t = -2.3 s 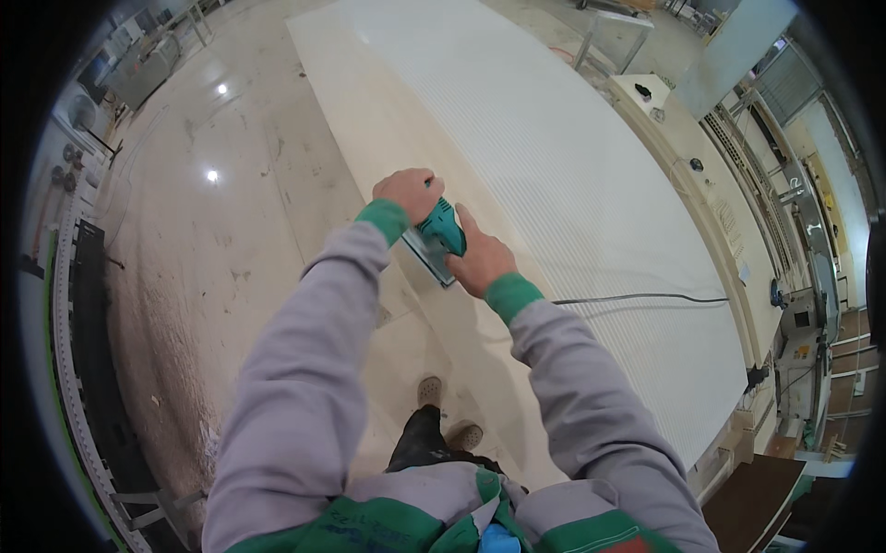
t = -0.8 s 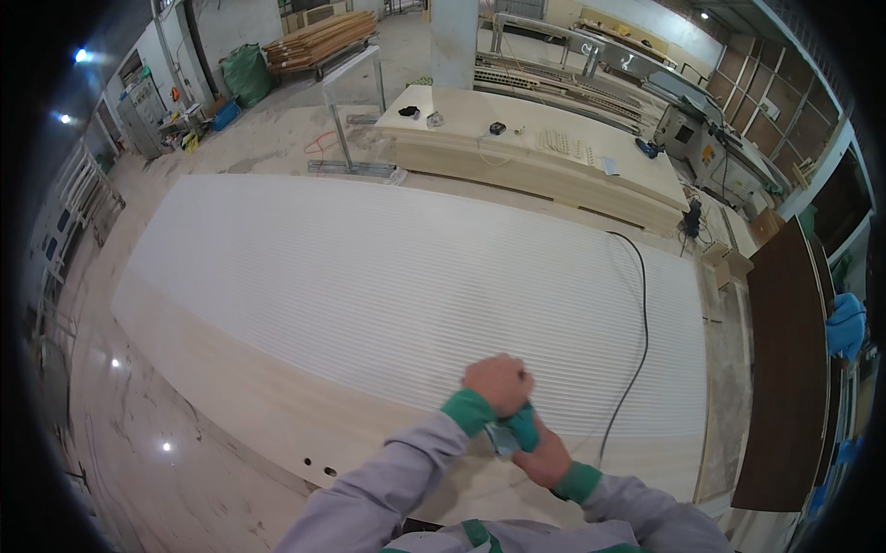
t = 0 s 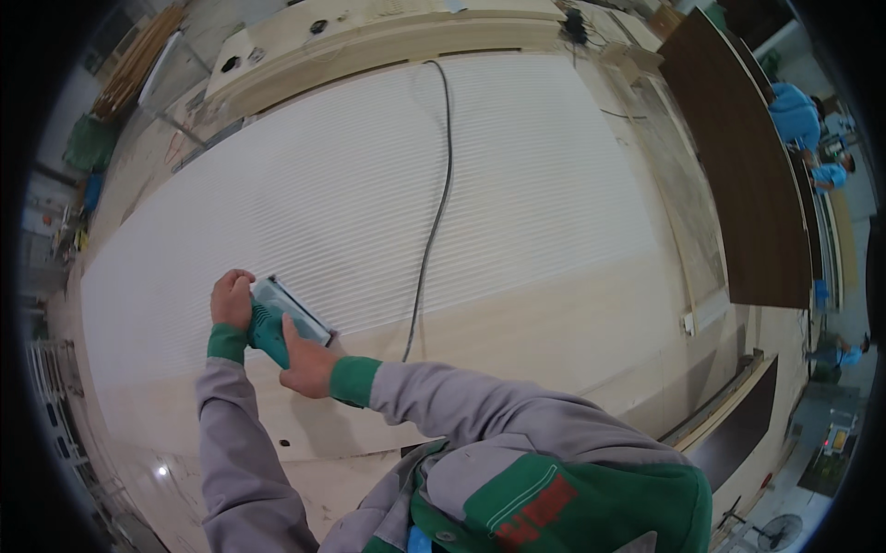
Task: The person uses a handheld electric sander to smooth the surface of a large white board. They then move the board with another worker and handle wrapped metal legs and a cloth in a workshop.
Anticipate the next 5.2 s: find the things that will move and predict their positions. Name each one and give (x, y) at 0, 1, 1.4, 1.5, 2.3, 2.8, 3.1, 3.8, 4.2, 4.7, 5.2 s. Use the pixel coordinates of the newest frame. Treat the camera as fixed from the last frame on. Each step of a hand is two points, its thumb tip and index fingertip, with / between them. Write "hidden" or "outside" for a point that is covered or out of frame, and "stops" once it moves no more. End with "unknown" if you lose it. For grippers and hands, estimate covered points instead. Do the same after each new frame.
teal corded electric sander: (281, 322) (503, 210) (335, 195) (296, 206) (168, 333) (277, 304) (450, 301) (253, 407) (195, 367) (398, 370) (325, 457)
left hand: (242, 279)/(251, 280) (503, 139)/(498, 147) (329, 129)/(329, 137) (287, 142)/(288, 150) (147, 302)/(153, 307) (246, 240)/(252, 241) (440, 239)/(436, 235) (223, 390)/(223, 383) (154, 352)/(161, 345) (353, 340)/(351, 335) (285, 456)/(284, 450)
right hand: (287, 374)/(294, 314) (479, 243)/(481, 208) (313, 235)/(330, 198) (274, 247)/(293, 209) (167, 368)/(173, 319) (280, 346)/(284, 288) (464, 337)/(444, 299) (262, 424)/(264, 400) (194, 370)/(156, 343) (418, 372)/(368, 324) (358, 449)/(301, 431)

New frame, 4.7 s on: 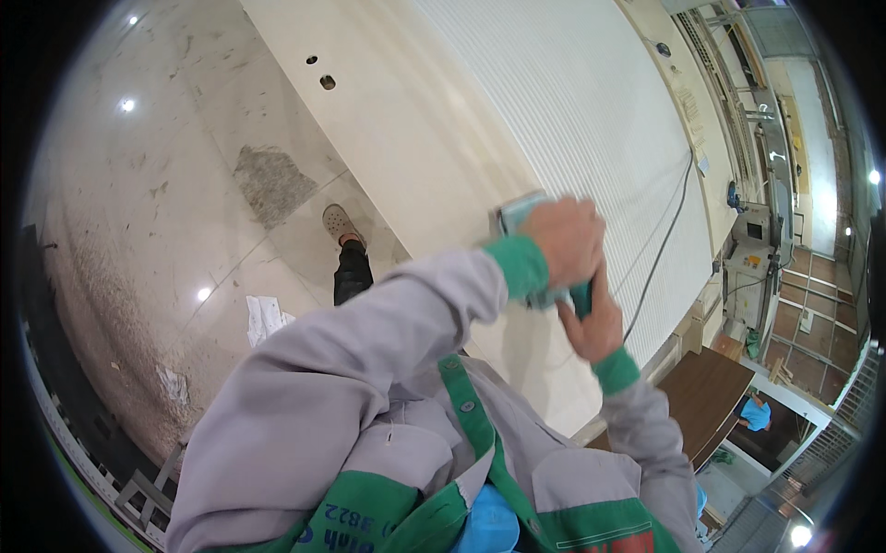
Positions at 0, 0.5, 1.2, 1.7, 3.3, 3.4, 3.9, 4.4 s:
teal corded electric sander: (565, 288) (441, 241) (547, 271) (383, 207) outside outside (323, 50) (304, 6)
left hand: (595, 245)/(584, 236) (419, 183)/(429, 180) (575, 217)/(567, 213) (352, 149)/(366, 140) outside outside (322, 15)/(339, 5) outside
right hand: (564, 304)/(602, 252) (452, 272)/(447, 194) (551, 282)/(590, 226) (402, 234)/(391, 147) outside outside (325, 90)/(352, 33) (301, 22)/outside

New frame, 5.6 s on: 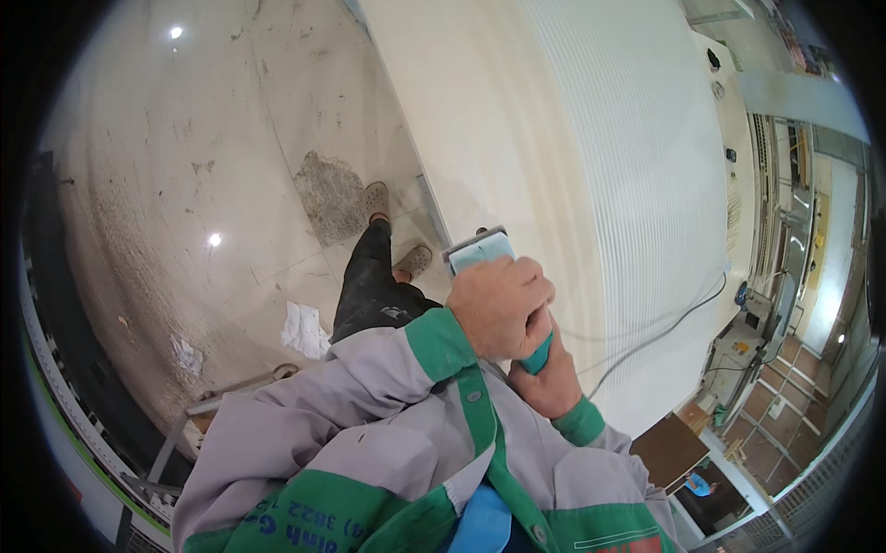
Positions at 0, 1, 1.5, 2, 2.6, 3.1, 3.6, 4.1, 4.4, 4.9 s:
teal corded electric sander: (491, 259) (469, 189) (558, 143) (571, 108) (556, 301) (438, 117) (544, 68) (596, 346) (578, 398) (623, 218)
left hand: (540, 300)/(542, 290) (518, 218)/(528, 210) (575, 83)/(575, 82) (591, 64)/(594, 69) (594, 345)/(594, 339) (410, 60)/(435, 54) (564, 11)/(563, 15) (630, 321)/(632, 319) (618, 390)/(616, 385) (658, 194)/(659, 193)
right hand: (520, 356)/(540, 292) (517, 301)/(535, 231) (552, 171)/(564, 139) (567, 149)/(574, 129) (554, 385)/(579, 340) (443, 168)/(469, 107) (552, 88)/(563, 77) (579, 357)/(612, 335) (563, 401)/(582, 391) (603, 233)/(626, 208)

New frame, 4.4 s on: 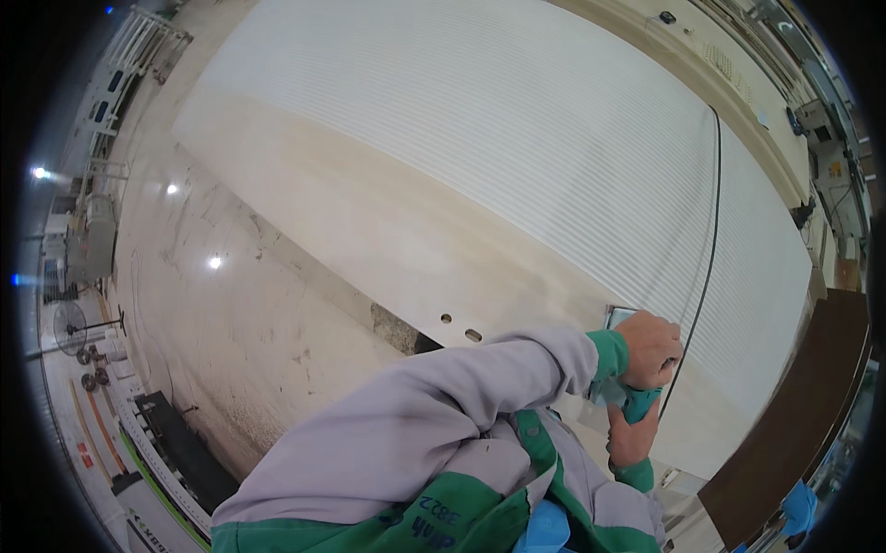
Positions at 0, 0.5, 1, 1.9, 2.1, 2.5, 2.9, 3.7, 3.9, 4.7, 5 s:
teal corded electric sander: (630, 394) (501, 230) (287, 109) (634, 316) (631, 304) (413, 220) (268, 131) (300, 195) (331, 240) (250, 161) (329, 200)
left hand: (664, 364)/(663, 359) (516, 179)/(522, 174) (287, 76)/(287, 83) (667, 280)/(661, 274) (667, 356)/(665, 336) (437, 240)/(431, 231) (259, 103)/(263, 103) (283, 151)/(287, 156) (338, 234)/(332, 238) (229, 128)/(241, 134) (314, 140)/(325, 152)
right hand: (615, 405)/(644, 380) (495, 258)/(516, 211) (270, 136)/(305, 102) (626, 339)/(633, 312) (650, 390)/(656, 373) (446, 297)/(464, 282) (266, 142)/(288, 128) (313, 204)/(300, 147) (387, 300)/(377, 242) (254, 163)/(237, 130) (336, 207)/(331, 152)

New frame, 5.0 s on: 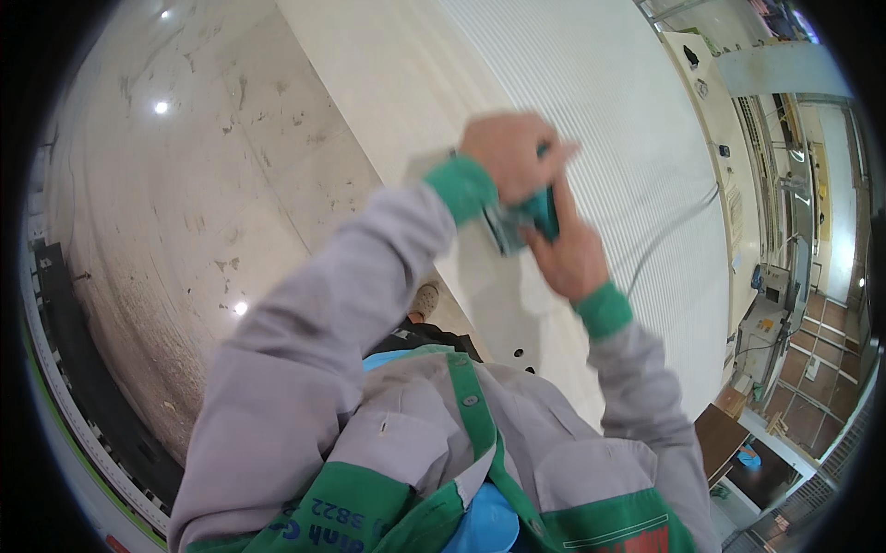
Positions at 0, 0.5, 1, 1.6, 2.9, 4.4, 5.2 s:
teal corded electric sander: (523, 216) (502, 296) (408, 17) outside (450, 85) outside outside
left hand: (572, 152)/(543, 153) (536, 282)/(520, 278) outside outside (465, 24)/(453, 41) outside outside
right hand: (528, 230)/(559, 167) (504, 348)/(517, 297) (407, 43)/outside outside (458, 117)/(476, 62) outside outside

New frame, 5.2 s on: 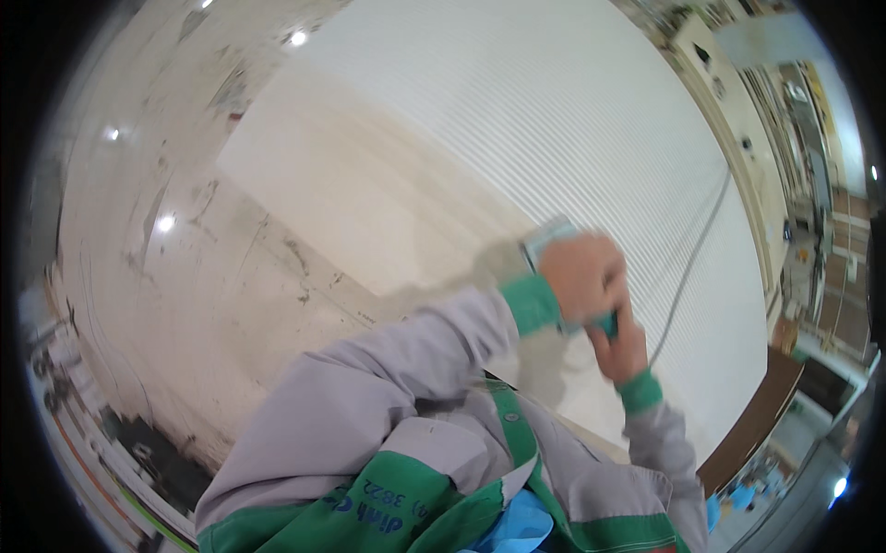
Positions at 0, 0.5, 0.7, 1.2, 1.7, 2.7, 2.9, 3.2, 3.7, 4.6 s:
teal corded electric sander: (588, 318) (369, 279) (273, 162) (442, 59) (666, 274) (697, 395) (682, 384) (639, 400) (675, 430) (632, 279)
left hand: (615, 277)/(608, 269) (334, 254)/(339, 251) (241, 120)/(260, 121) (441, 13)/(449, 28) (670, 258)/(667, 222) (585, 298)/(597, 259) (595, 297)/(606, 259) (578, 285)/(579, 247) (437, 250)/(384, 264) (351, 326)/(334, 333)
right hand: (587, 326)/(614, 277) (406, 315)/(365, 252) (291, 179)/(269, 115) (444, 100)/(469, 29) (650, 304)/(683, 259) (694, 398)/(718, 396) (674, 392)/(708, 378) (624, 421)/(660, 396) (675, 430)/(696, 432) (628, 288)/(674, 232)

